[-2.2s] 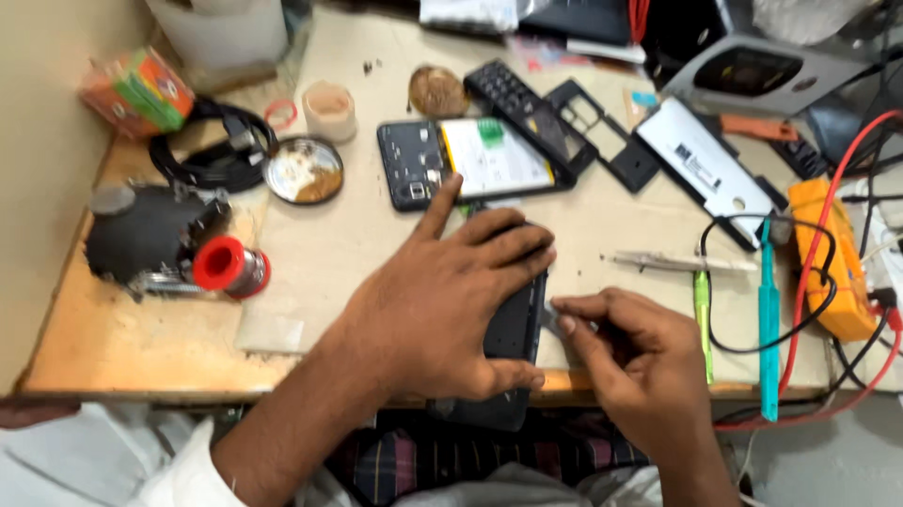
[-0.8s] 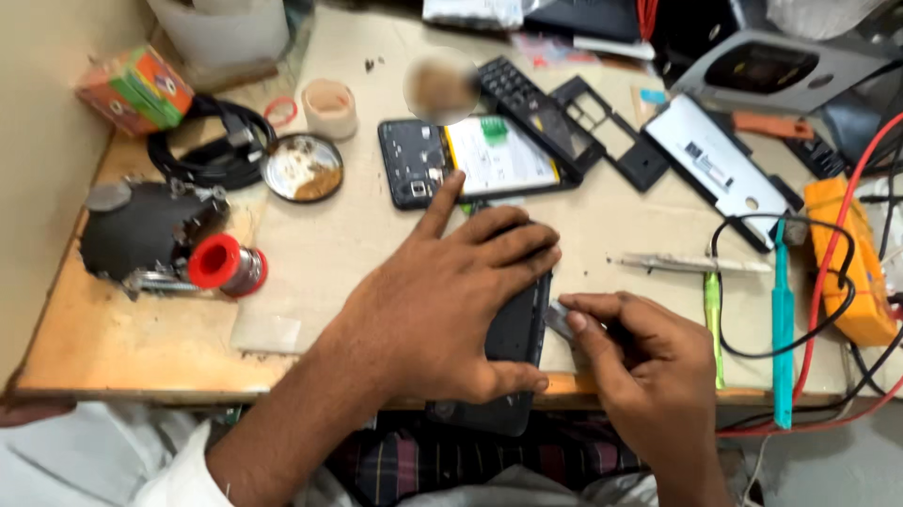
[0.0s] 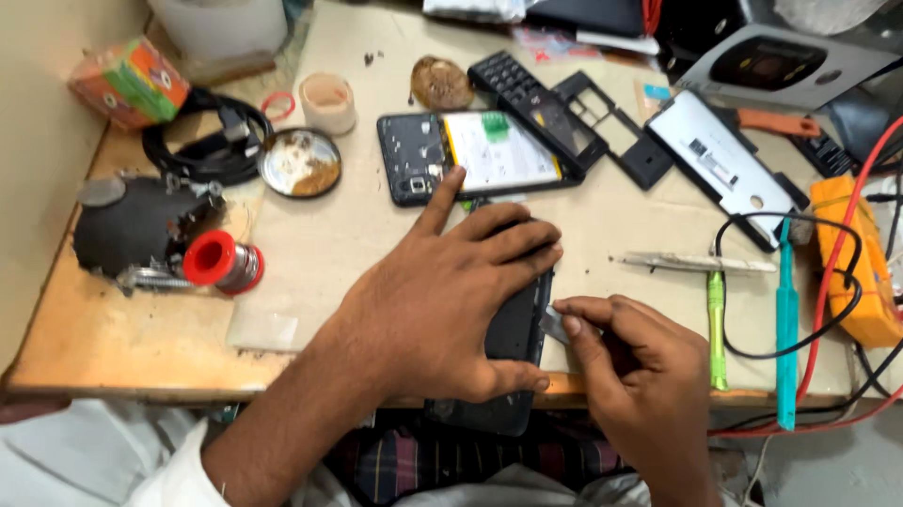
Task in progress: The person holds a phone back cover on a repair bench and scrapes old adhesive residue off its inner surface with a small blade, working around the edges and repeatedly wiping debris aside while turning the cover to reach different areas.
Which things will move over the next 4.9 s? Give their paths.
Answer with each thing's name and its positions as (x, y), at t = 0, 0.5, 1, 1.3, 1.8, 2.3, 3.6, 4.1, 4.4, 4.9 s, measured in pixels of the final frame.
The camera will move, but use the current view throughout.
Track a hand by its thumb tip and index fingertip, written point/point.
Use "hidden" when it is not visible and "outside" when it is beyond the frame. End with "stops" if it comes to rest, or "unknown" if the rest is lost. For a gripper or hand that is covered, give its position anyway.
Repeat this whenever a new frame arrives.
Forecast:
black phone back cover: (502, 324) (501, 322) (501, 322) (501, 322) (500, 320) (491, 301) (493, 284) (471, 309) (466, 309) (468, 318)
small metal blade: (556, 324) (550, 333) (554, 332) (553, 344) (549, 346) (603, 277) stops
metal tweezers: (697, 263) (697, 263) (697, 263) (697, 263) (697, 263) (697, 263) (722, 211) (586, 294) (594, 313) (590, 332)
left hand: (537, 384)/(539, 245) (539, 388)/(542, 247) (537, 386)/(539, 247) (541, 385)/(542, 246) (538, 386)/(537, 248) (518, 348)/(518, 334) (489, 389)/(499, 376) (531, 365)/(524, 281) (526, 368)/(527, 294) (525, 385)/(532, 308)
right hand: (572, 325)/(565, 313) (568, 329)/(559, 317) (572, 329)/(563, 318) (569, 333)/(559, 322) (571, 338)/(560, 329) (610, 311)/(624, 274) (666, 239)/(661, 211) (574, 296)/(581, 273) (583, 315)/(589, 298) (584, 332)/(587, 322)

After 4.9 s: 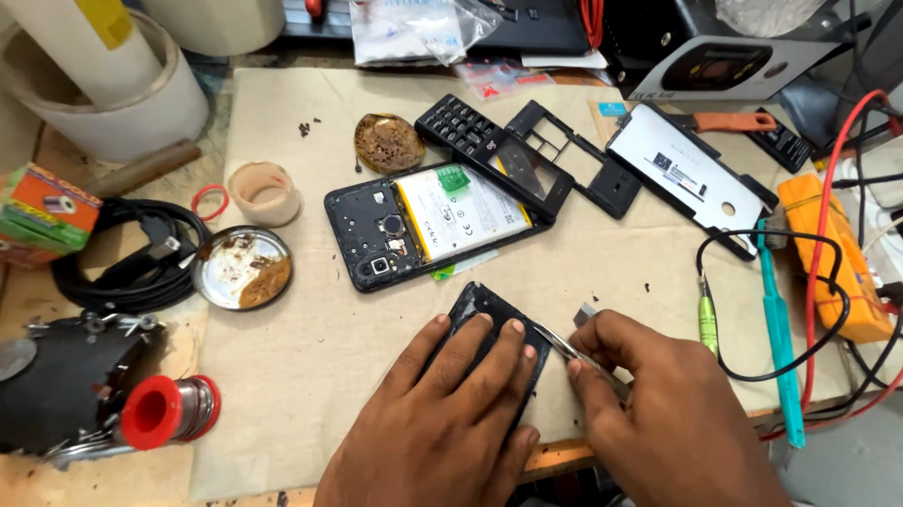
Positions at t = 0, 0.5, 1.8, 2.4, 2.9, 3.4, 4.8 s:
black phone back cover: (459, 377) (463, 379) (438, 449) (436, 451) (435, 459) (436, 462) (423, 372)
metal tweezers: (586, 363) (579, 367) (593, 432) (600, 435) (606, 425) (600, 431) (512, 470)
left hand: (529, 441)/(523, 355) (525, 446)/(521, 359) outside/(498, 462) outside/(499, 466) outside/(498, 471) outside/(498, 478) (517, 497)/(540, 455)
right hand: (579, 363)/(580, 350) (564, 361)/(570, 346) (587, 446)/(578, 420) (578, 448)/(575, 417) (582, 442)/(575, 410) (576, 451)/(575, 417) (580, 317)/(597, 303)

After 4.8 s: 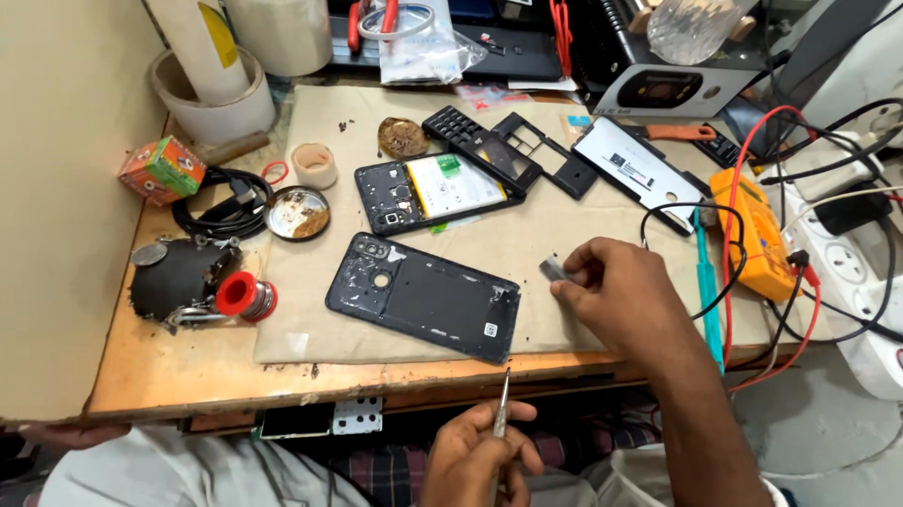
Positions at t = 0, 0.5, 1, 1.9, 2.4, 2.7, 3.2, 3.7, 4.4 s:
small metal blade: (556, 270) (555, 269) (528, 384) (574, 355) (526, 378) (519, 372) (593, 243) stops
metal tweezers: (499, 422) (516, 412) (520, 416) (516, 421) (505, 424) (534, 484) (495, 402) (527, 411) (534, 444)
left hand: (503, 445)/(526, 415) (513, 397)/(540, 405) (520, 394)/(539, 417) (526, 411)/(542, 421) (520, 403)/(529, 404) (539, 458)/(535, 458) (500, 396)/(523, 387) (505, 411)/(513, 387) (520, 432)/(516, 421)
right hand: (558, 290)/(574, 281) (554, 290)/(571, 286) (552, 399)/(549, 381) (578, 364)/(583, 348) (541, 404)/(536, 378) (543, 402)/(532, 371) (556, 386)/(561, 361) (540, 461)/(540, 437) (551, 483)/(552, 462)

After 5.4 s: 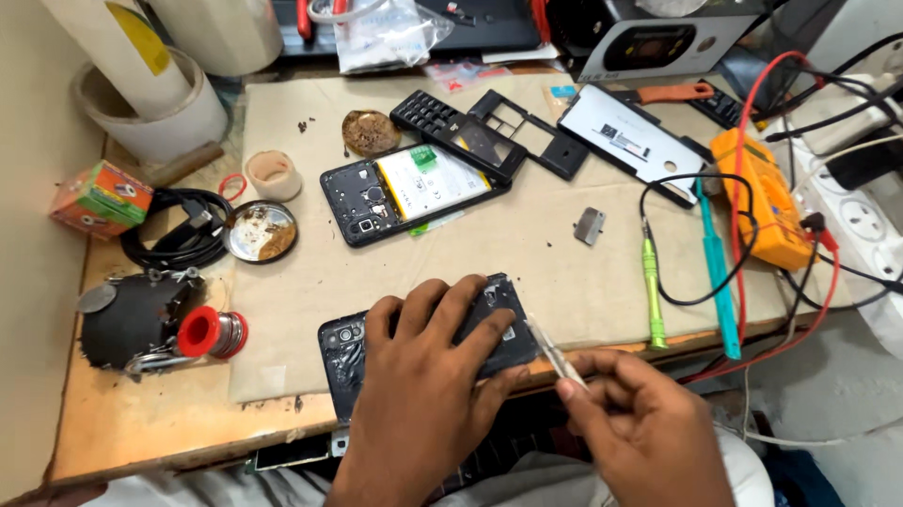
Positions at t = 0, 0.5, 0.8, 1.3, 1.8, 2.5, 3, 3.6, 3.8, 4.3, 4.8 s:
metal tweezers: (564, 370) (585, 402) (578, 397) (573, 390) (570, 387) (569, 380) (569, 378) (548, 338) (607, 364) (591, 379) (578, 383)
left hand: (515, 380)/(502, 319) (524, 383)/(508, 330) (524, 381)/(510, 331) (523, 381)/(509, 333) (525, 386)/(510, 337) (522, 386)/(512, 335) (525, 389)/(514, 340) (524, 386)/(515, 333) (523, 389)/(513, 334) (514, 404)/(507, 339) (511, 410)/(503, 343)
right hand: (566, 394)/(566, 369) (583, 419)/(584, 388) (571, 418)/(572, 386) (570, 414)/(570, 379) (568, 409)/(568, 384) (567, 399)/(571, 379) (567, 396)/(571, 376) (557, 366)/(559, 349) (605, 388)/(608, 358) (581, 387)/(582, 349) (571, 389)/(575, 357)

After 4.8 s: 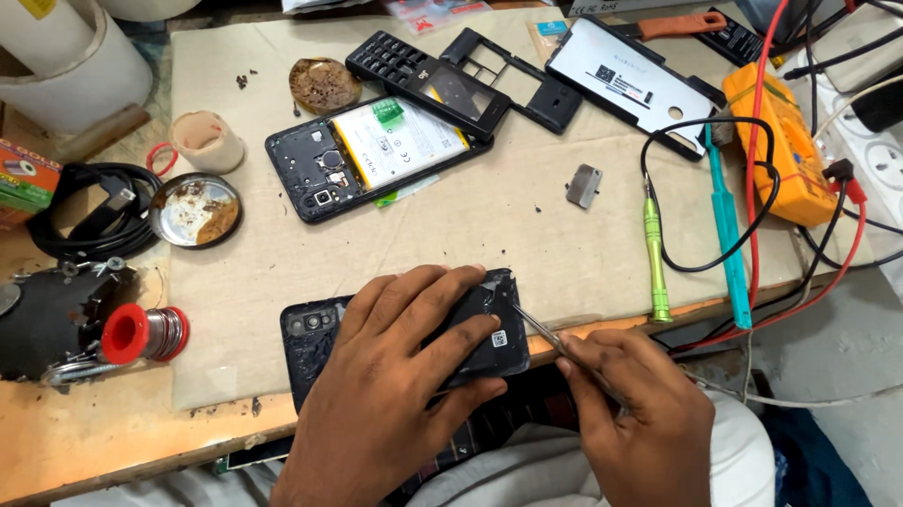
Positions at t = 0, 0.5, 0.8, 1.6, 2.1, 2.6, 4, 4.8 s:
black phone back cover: (406, 339) (416, 348) (416, 350) (417, 358) (417, 358) (417, 358) (415, 352) (348, 275)
metal tweezers: (573, 358) (595, 372) (579, 351) (578, 342) (576, 341) (586, 345) (601, 342) (463, 377)
left hand: (499, 393)/(489, 321) (502, 417)/(494, 328) (499, 421)/(492, 329) (495, 435)/(493, 346) (495, 437)/(492, 349) (495, 436)/(493, 347) (493, 416)/(486, 333) (480, 403)/(481, 365)
right hand: (565, 364)/(569, 329) (570, 379)/(573, 344) (583, 364)/(578, 343) (570, 358)/(563, 338) (562, 359)/(558, 331) (561, 358)/(554, 337) (581, 353)/(581, 333) (534, 254)/(545, 245)

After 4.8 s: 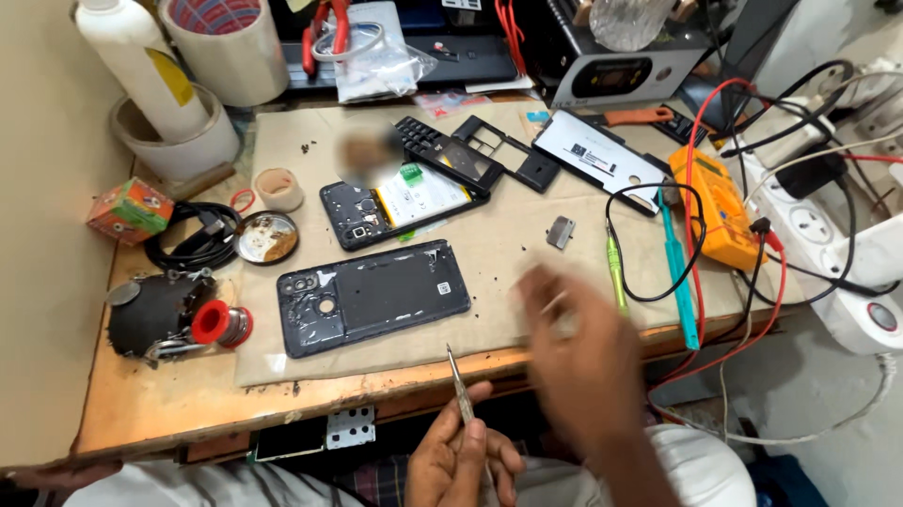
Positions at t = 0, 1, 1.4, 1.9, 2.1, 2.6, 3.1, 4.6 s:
small metal blade: (560, 232) (563, 221) (531, 215) (470, 369) (468, 373) (502, 357) (453, 381) (512, 261)
metal tweezers: (466, 408) (478, 430) (479, 416) (474, 411) (471, 417) (459, 423) (458, 425) (517, 323)
left hand: (480, 432)/(483, 399) (486, 431)/(488, 387) (487, 432)/(494, 389) (468, 389)/(494, 422) (463, 387)/(486, 436) (460, 399)/(483, 419) (460, 403)/(481, 424) (463, 313)/(433, 255)
right hand: (524, 288)/(535, 283) (562, 223)/(595, 220) (537, 235)/(540, 225) (494, 396)/(480, 375) (491, 406)/(474, 382) (502, 363)/(505, 352) (471, 422)/(459, 385) (512, 333)/(510, 321)

